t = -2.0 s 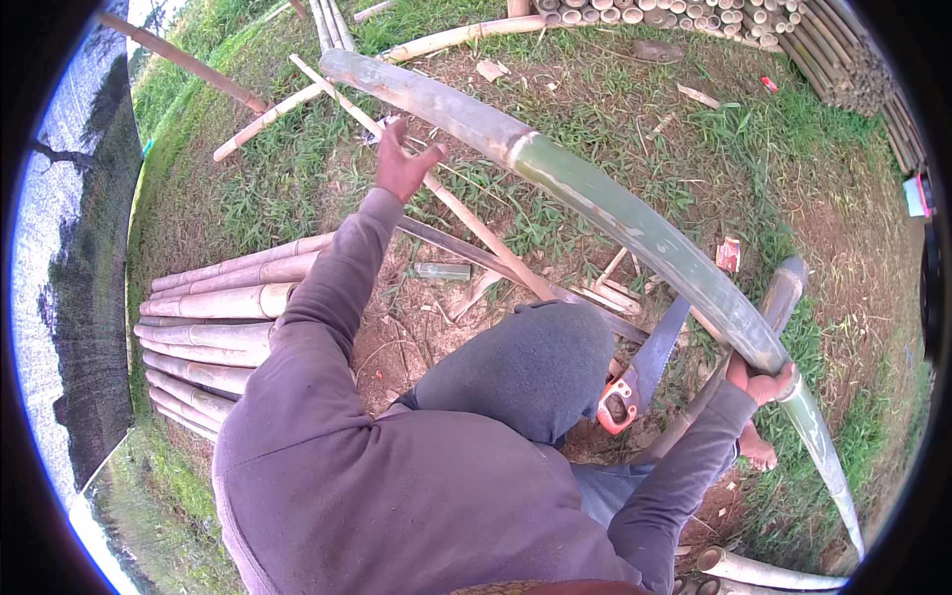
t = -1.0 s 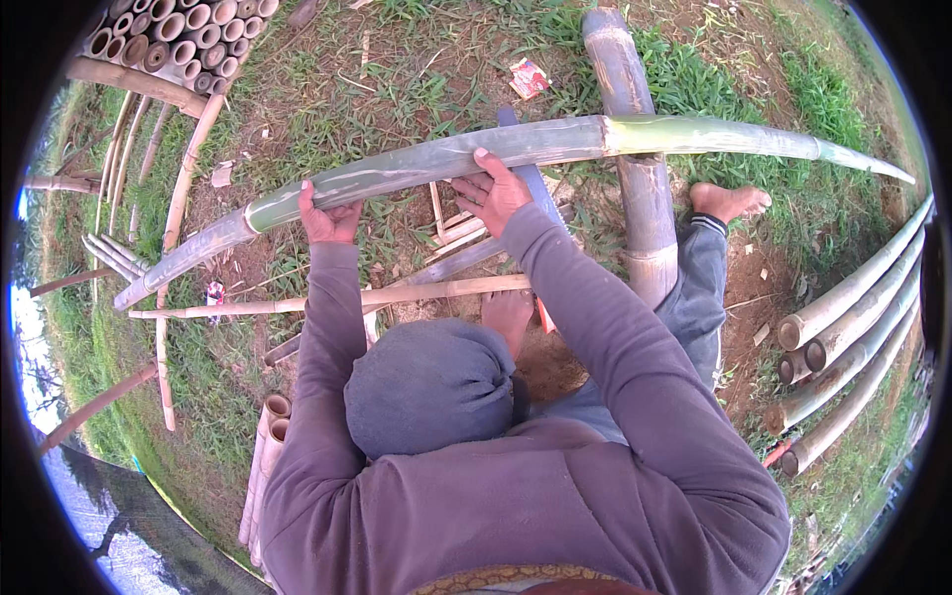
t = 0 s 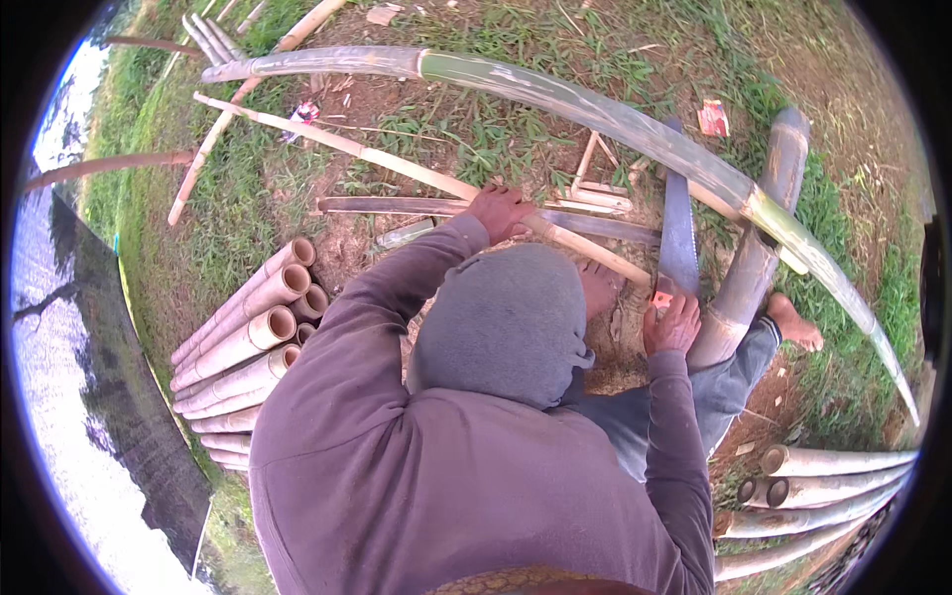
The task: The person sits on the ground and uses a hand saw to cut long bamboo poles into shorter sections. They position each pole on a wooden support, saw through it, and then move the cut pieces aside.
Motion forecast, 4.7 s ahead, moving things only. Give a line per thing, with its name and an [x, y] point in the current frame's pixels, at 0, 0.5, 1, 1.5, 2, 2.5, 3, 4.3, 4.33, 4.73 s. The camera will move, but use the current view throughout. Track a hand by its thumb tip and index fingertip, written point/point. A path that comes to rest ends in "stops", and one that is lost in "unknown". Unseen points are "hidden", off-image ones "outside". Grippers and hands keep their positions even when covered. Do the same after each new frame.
hand saw with orange handle: [678, 245] [666, 272] [666, 272] [666, 272] [666, 272] [691, 260] [680, 287] [787, 321] [787, 320] [795, 289]
long thin bamboo strip: [409, 170] [328, 160] [358, 141] [378, 133] [450, 132] [569, 100] [574, 104] [564, 107] [564, 108] [574, 104]
left hand: [522, 235]/[529, 212] [512, 226]/[525, 210] [560, 215]/[571, 207] [586, 222]/[597, 208] [616, 220]/[630, 189] [638, 149]/[651, 128] [631, 139]/[645, 121] [625, 138]/[633, 120] [624, 139]/[632, 121] [632, 136]/[641, 120]
right hand: [650, 309]/[677, 288] [624, 290]/[646, 259] [663, 291]/[674, 262] [683, 290]/[694, 265] [709, 277]/[721, 252] [667, 311]/[687, 298] [638, 348]/[649, 335] [724, 351]/[737, 351] [723, 353]/[736, 353] [735, 314]/[744, 316]

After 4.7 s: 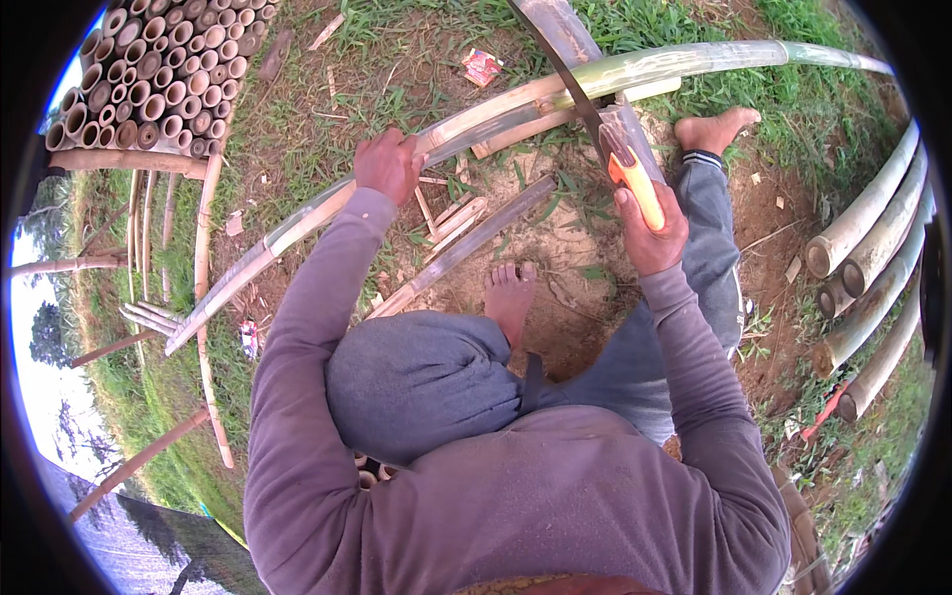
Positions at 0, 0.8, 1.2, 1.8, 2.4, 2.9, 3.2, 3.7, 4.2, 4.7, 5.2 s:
hand saw with orange handle: [593, 126] [613, 168] [591, 118] [564, 91] [593, 164] [619, 199] [535, 84] [536, 70] [537, 82] [547, 109] [597, 156]
long thin bamboo strip: [335, 204] [339, 203] [351, 274] [395, 272] stops
left hand: [419, 159]/[414, 140] [420, 160]/[414, 141] [441, 236]/[437, 206] [439, 170]/[429, 139] [441, 165]/[430, 135] stops
right hand: [620, 194]/[634, 184] [639, 248]/[650, 240] [613, 178]/[625, 156] [629, 159]/[642, 133] [657, 247]/[673, 217] [673, 278]/[679, 248] [612, 128]/[622, 111] [609, 112]/[619, 96] [622, 129]/[634, 111] [645, 165]/[651, 143] [666, 235]/[675, 209]

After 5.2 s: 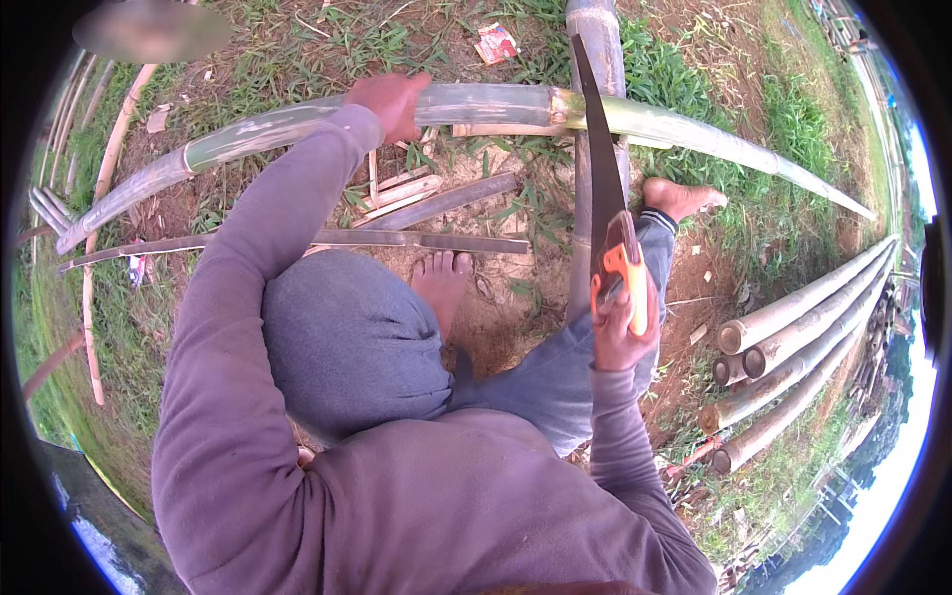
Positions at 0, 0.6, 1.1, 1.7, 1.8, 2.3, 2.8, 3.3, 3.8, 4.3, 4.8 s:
hand saw with orange handle: [610, 201] [598, 150] [599, 122] [617, 188] [606, 99] [602, 127] [614, 178] [615, 200] [613, 214] [610, 216] [604, 234]
right hand: [627, 287]/[637, 262] [618, 231]/[629, 213] [614, 200]/[629, 187] [648, 274]/[663, 248] [627, 143]/[637, 133] [622, 193]/[639, 178] [635, 254]/[655, 235] [631, 291]/[652, 268] [626, 299]/[648, 272] [621, 310]/[643, 286] [608, 320]/[632, 295]

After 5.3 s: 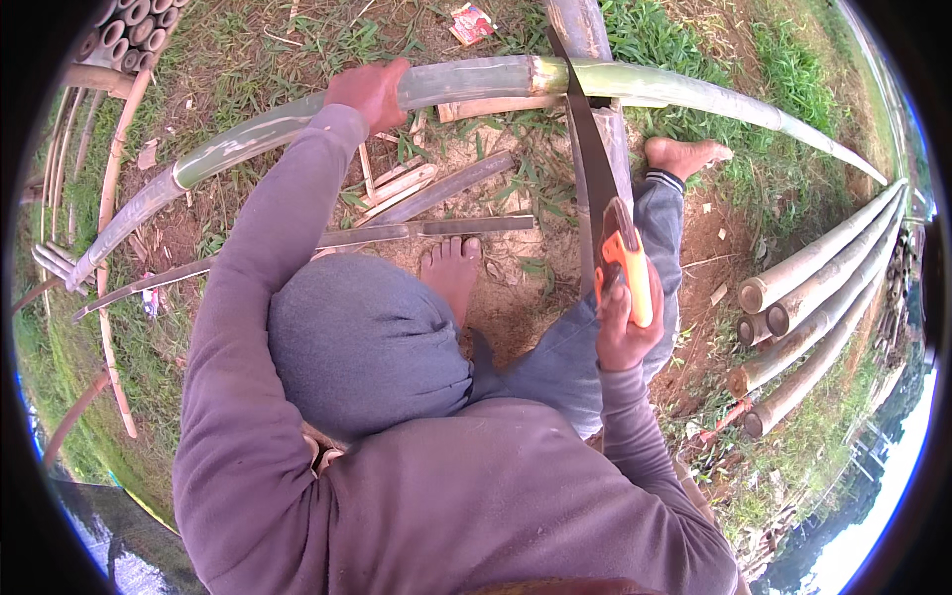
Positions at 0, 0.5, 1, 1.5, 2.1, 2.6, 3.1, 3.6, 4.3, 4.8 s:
hand saw with orange handle: [602, 186] [591, 154] [584, 124] [578, 100] [586, 137] [579, 84] [595, 143] [595, 148] [607, 165] [607, 180]
left hand: [395, 110]/[397, 76] [394, 111]/[397, 72] [392, 111]/[395, 74] [392, 113]/[396, 73] [395, 107]/[397, 72] [398, 114]/[397, 79] [398, 117]/[404, 75] [407, 125]/[410, 74] [410, 122]/[415, 72] [425, 115]/[427, 73]
right hand: [618, 284]/[640, 261] [608, 237]/[612, 233] [600, 197]/[605, 194] [591, 155]/[595, 151] [603, 204]/[605, 202] [599, 131]/[604, 136] [613, 223]/[621, 221] [602, 222]/[613, 210] [613, 244]/[637, 213] [610, 264]/[638, 234]

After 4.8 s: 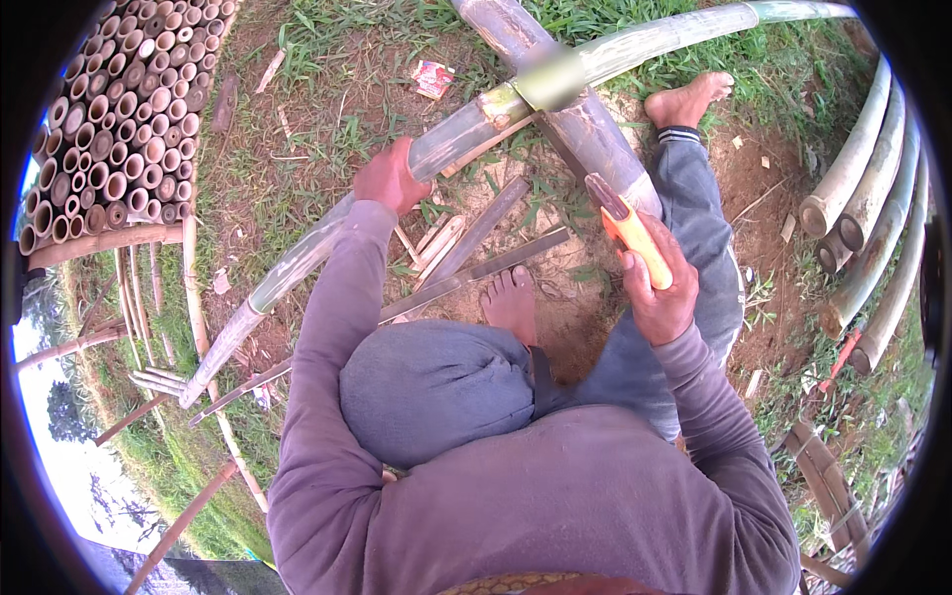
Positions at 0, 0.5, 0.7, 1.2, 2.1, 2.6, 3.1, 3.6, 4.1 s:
long green bamboo pole: [498, 109] [520, 141] [520, 142] [521, 156] [523, 160] [525, 178] [525, 169] [509, 142] [546, 172]
hand saw with orange handle: [586, 176] [619, 230] [622, 242] [580, 182] [571, 169] [583, 202] [593, 208] [611, 227] [661, 305]
left hand: [426, 183]/[410, 148] [446, 214]/[427, 175] [447, 214]/[425, 177] [449, 221]/[432, 184] [459, 218]/[446, 182] [467, 248]/[456, 203] [461, 234]/[444, 186] [438, 216]/[421, 171] [461, 243]/[448, 197]
right hand: [624, 255]/[641, 213] [658, 316]/[676, 274] [660, 322]/[678, 280] [616, 224]/[626, 190] [625, 213]/[631, 182] [637, 259]/[646, 222] [632, 264]/[645, 228] [636, 273]/[654, 233] [681, 366]/[701, 325]

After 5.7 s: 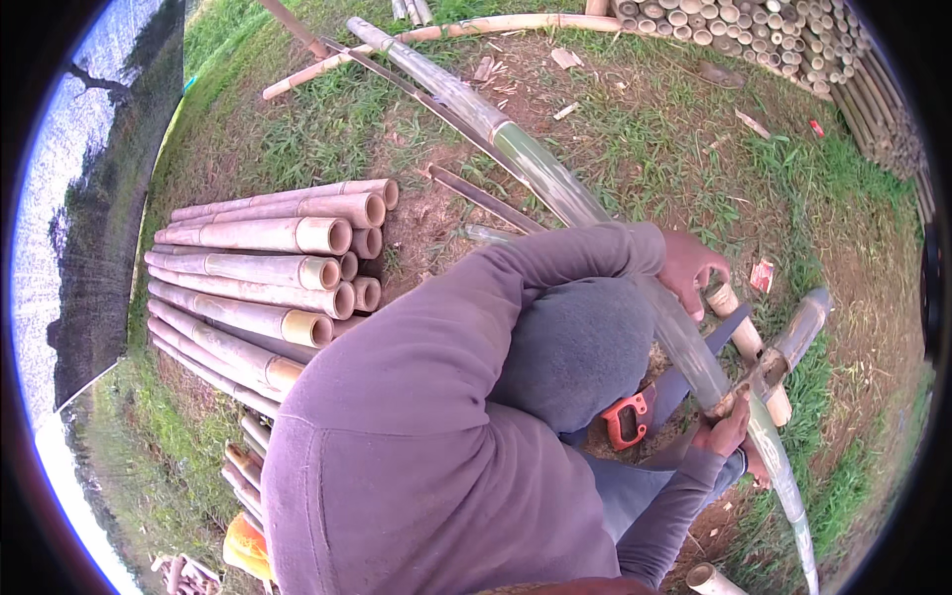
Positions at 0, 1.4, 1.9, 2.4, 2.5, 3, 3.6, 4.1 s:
long green bamboo pole: [771, 454] hidden hidden [794, 486] [794, 486] [794, 486] [805, 475] [751, 346]
cut green bamboo section: [553, 181] [274, 220] [271, 300] [257, 279] [257, 279] hidden hidden hidden
left hand: [691, 296]/[711, 256] [240, 200]/[259, 194] [267, 273]/[240, 284] [346, 304]/[335, 255] [325, 293]/[314, 241] [630, 229]/[661, 191] [719, 364]/[754, 350] [461, 48]/[453, 0]
right hand: [752, 396]/[743, 385] [646, 106]/[626, 122] [440, 328]/[414, 278] [684, 396]/[694, 392] [656, 418]/[664, 419] [637, 410]/[640, 410] [663, 425]/[659, 423] [802, 406]/[792, 385]

